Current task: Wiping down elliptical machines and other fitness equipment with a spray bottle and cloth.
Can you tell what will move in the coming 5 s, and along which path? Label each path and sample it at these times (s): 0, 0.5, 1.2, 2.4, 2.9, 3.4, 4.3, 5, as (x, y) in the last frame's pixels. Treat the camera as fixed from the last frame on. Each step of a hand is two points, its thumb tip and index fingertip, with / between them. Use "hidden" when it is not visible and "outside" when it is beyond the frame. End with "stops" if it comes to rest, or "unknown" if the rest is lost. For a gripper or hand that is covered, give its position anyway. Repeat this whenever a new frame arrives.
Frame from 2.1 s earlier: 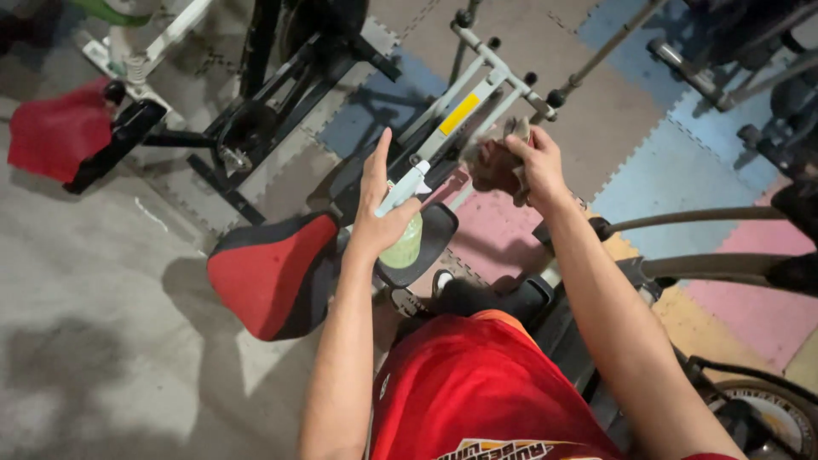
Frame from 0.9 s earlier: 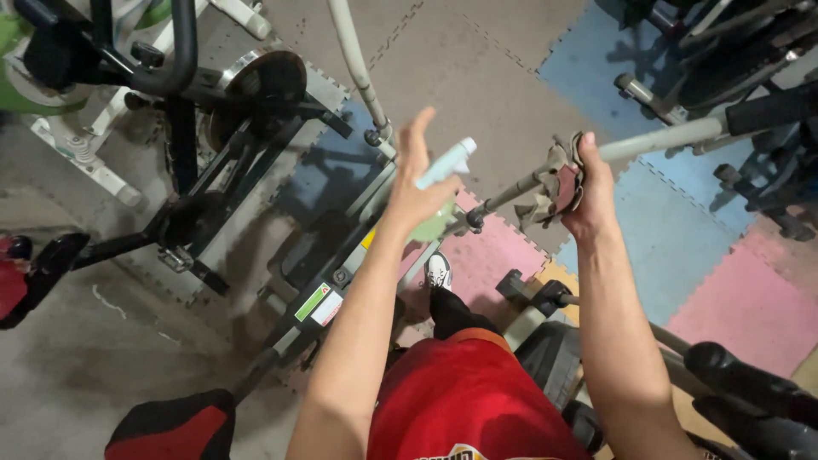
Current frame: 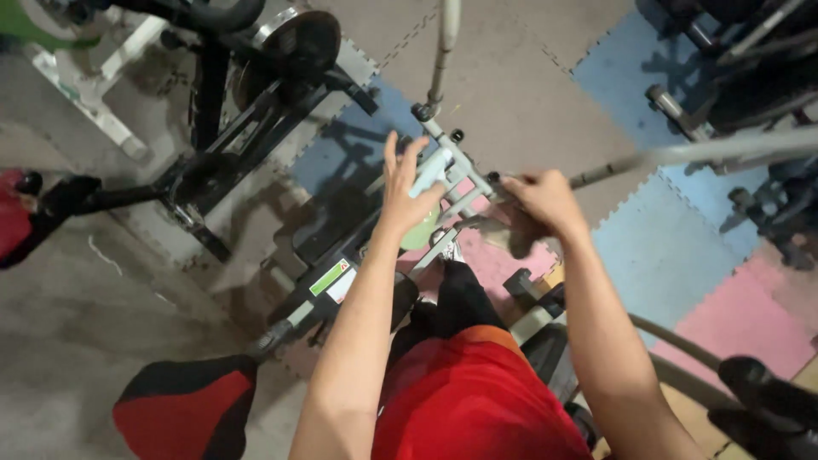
green spray bottle: (423, 211) (426, 205) (429, 221) (412, 201) (404, 210) (329, 284) (284, 448) outside
red and beige cloth: (521, 225) (466, 174) (455, 178) (434, 153) (432, 158) (391, 208) (288, 405) (247, 449)
elliptical machine with red and black seat: (358, 259) (358, 239) (347, 232) (333, 220) (331, 218) (320, 246) (284, 313) (272, 343)
left hand: (438, 187)/(426, 140) (438, 181)/(418, 147) (435, 195)/(418, 175) (416, 178)/(394, 166) (405, 188)/(379, 170) (328, 266)/(301, 247) (281, 442)/(271, 434) outside
right hand: (504, 181)/(513, 186) (449, 147)/(458, 145) (436, 156)/(439, 164) (417, 136)/(420, 144) (418, 139)/(429, 143) (379, 180)/(386, 173) (260, 406)/(257, 388) (216, 420)/(237, 392)

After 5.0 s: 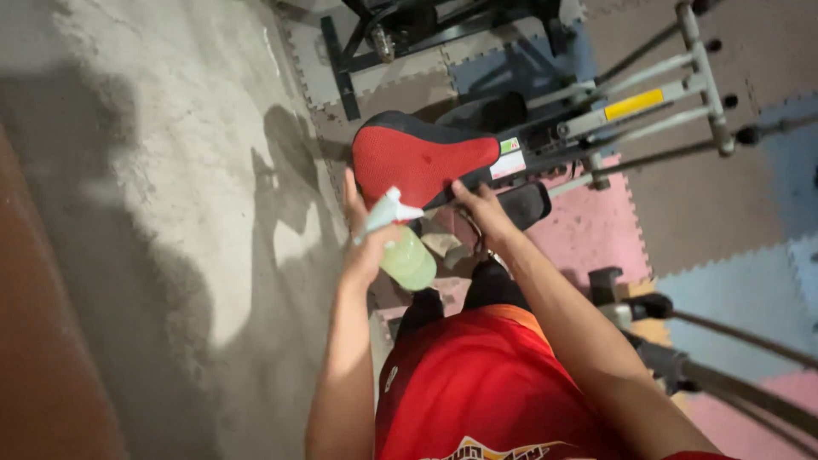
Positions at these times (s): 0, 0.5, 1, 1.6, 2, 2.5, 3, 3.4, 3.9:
green spray bottle: (403, 249) (388, 189) (394, 185) (383, 160) (375, 145) (380, 152) (465, 235) (465, 240) (450, 210)
red and beige cloth: (451, 233) (459, 195) (449, 181) (451, 156) (438, 145) (452, 164) (537, 234) (537, 253) (529, 168)
elliptical machine with red and black seat: (530, 144) (538, 142) (540, 138) (536, 127) (533, 123) (535, 125) (522, 139) stops
left hand: (395, 228)/(346, 170) (372, 144)/(371, 120) (379, 140)/(358, 122) (373, 112)/(379, 118) (366, 100)/(370, 105) (364, 106)/(365, 87) (472, 210)/(476, 189) (479, 220)/(476, 217) (453, 212)/(458, 196)
right hand: (457, 183)/(459, 180) (473, 151)/(446, 161) (470, 136)/(445, 149) (472, 112)/(458, 119) (460, 98)/(446, 104) (469, 119)/(460, 122) (556, 213)/(543, 211) (543, 247)/(544, 241) (530, 182)/(534, 162)

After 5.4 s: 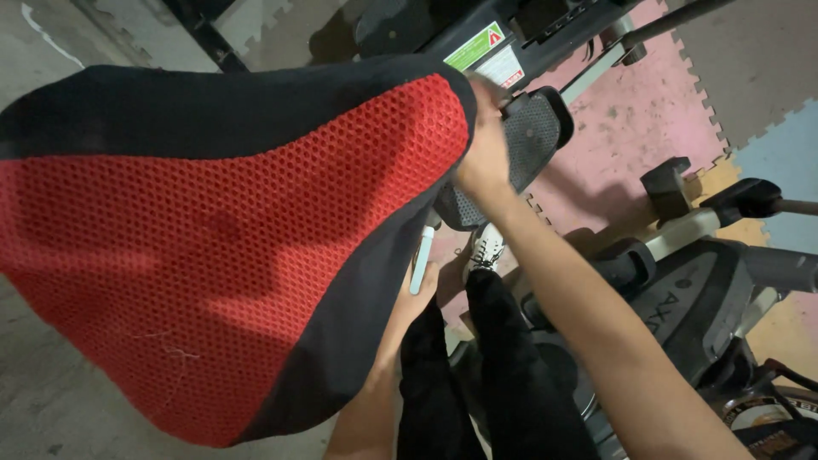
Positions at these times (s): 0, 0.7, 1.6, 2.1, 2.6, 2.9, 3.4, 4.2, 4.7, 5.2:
green spray bottle: (422, 262) hidden (352, 319) (360, 294) (357, 297) (357, 300) (365, 301) (385, 294) (413, 295) (425, 292)
red and beige cloth: (486, 92) hidden (363, 201) (349, 181) (353, 188) (352, 176) (353, 179) (361, 184) (356, 186) (369, 230)
left hand: (432, 263)/(425, 254) (418, 262)/(413, 251) (351, 319)/(342, 296) (364, 292)/(345, 277) (358, 295)/(343, 277) (356, 296)/(343, 280) (365, 298)/(354, 282) (390, 293)/(372, 280) (409, 289)/(398, 282) (424, 288)/(406, 282)
right hand: (446, 129)/(449, 86) (433, 170)/(433, 163) (389, 217)/(351, 211) (368, 207)/(347, 206) (383, 214)/(349, 212) (370, 209)/(351, 203) (379, 206)/(355, 203) (392, 201)/(382, 195) (395, 204)/(381, 203) (388, 238)/(363, 230)

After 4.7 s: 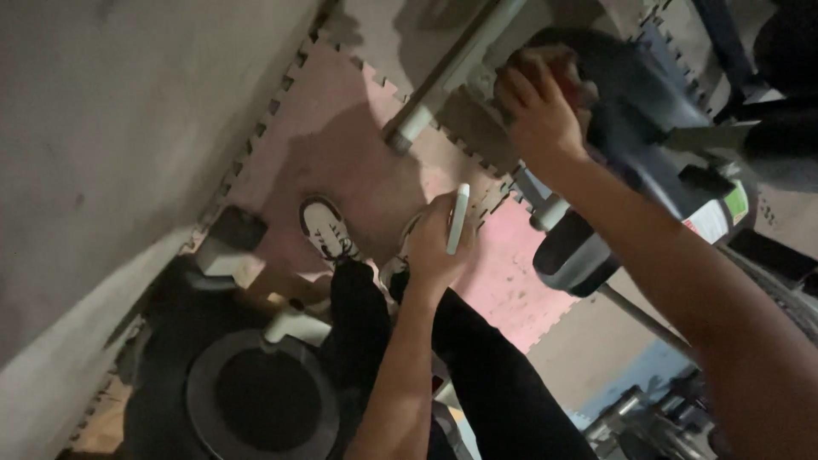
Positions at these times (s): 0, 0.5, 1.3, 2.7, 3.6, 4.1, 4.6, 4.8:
green spray bottle: (456, 222) (446, 234) (444, 169) (451, 168) (451, 170) (444, 171) (429, 191) (429, 193)
red and beige cloth: (550, 79) (459, 110) (486, 110) (534, 128) (524, 128) (550, 129) (486, 121) (467, 90)
left hand: (470, 214)/(462, 191) (456, 231)/(445, 199) (456, 159)/(443, 139) (458, 159)/(455, 134) (463, 162)/(455, 134) (456, 165)/(447, 138) (439, 195)/(427, 184) (440, 196)/(432, 175)
right hand: (529, 144)/(514, 121) (450, 142)/(456, 101) (504, 109)/(504, 101) (563, 138)/(579, 131) (535, 126)/(531, 119) (548, 128)/(549, 119) (484, 126)/(496, 113) (462, 92)/(472, 76)

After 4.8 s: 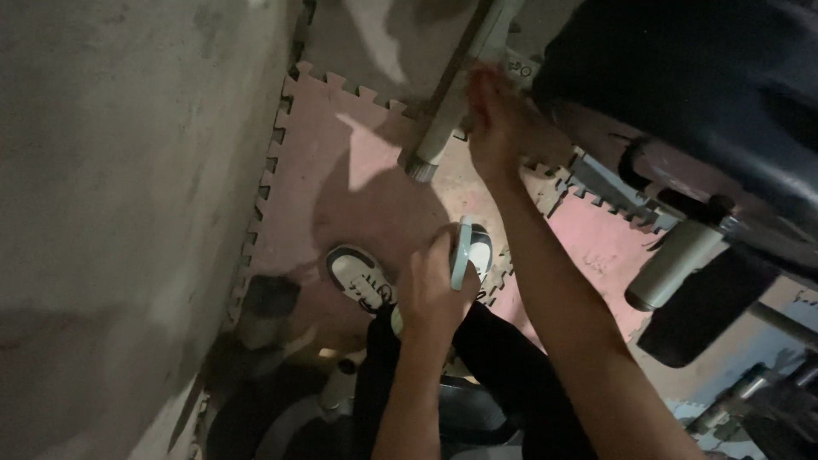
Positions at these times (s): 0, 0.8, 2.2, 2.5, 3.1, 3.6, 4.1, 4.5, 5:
green spray bottle: (458, 258) (447, 254) outside outside outside outside outside outside outside
red and beige cloth: (486, 92) (441, 110) (660, 423) (814, 238) (699, 227) outside outside outside outside
left hand: (474, 264)/(459, 231) (459, 254)/(444, 217) outside/(649, 411) outside outside outside outside outside outside
right hand: (479, 97)/(489, 72) (438, 139)/(440, 112) outside/(644, 426) (662, 318)/(684, 285) (639, 325)/(637, 313) (714, 265)/(734, 235) outside outside outside

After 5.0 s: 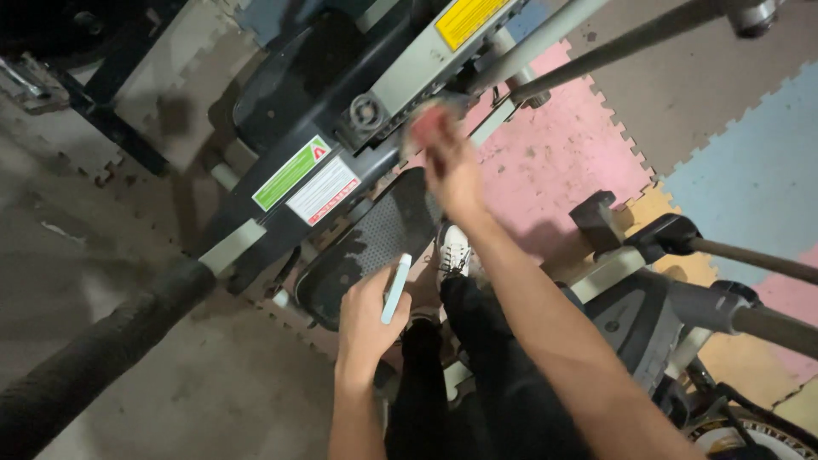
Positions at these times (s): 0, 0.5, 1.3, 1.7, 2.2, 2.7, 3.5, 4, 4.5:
green spray bottle: (395, 291) (408, 252) (400, 251) (402, 250) (381, 248) (377, 236) (388, 231) (397, 220) (436, 192)
red and beige cloth: (431, 128) (428, 126) (438, 218) (440, 178) (384, 183) (433, 131) (442, 139) (429, 144) (482, 101)
left hand: (401, 292)/(402, 255) (420, 248)/(418, 220) (410, 240)/(405, 235) (411, 242)/(405, 204) (394, 238)/(391, 203) (388, 223)/(389, 183) (400, 219)/(395, 179) (406, 217)/(384, 161) (439, 198)/(414, 141)
right hand: (427, 162)/(419, 134) (417, 148)/(418, 126) (453, 221)/(454, 218) (449, 184)/(456, 159) (379, 204)/(371, 180) (432, 124)/(425, 117) (433, 136)/(434, 132) (430, 148)/(431, 138) (484, 102)/(495, 91)

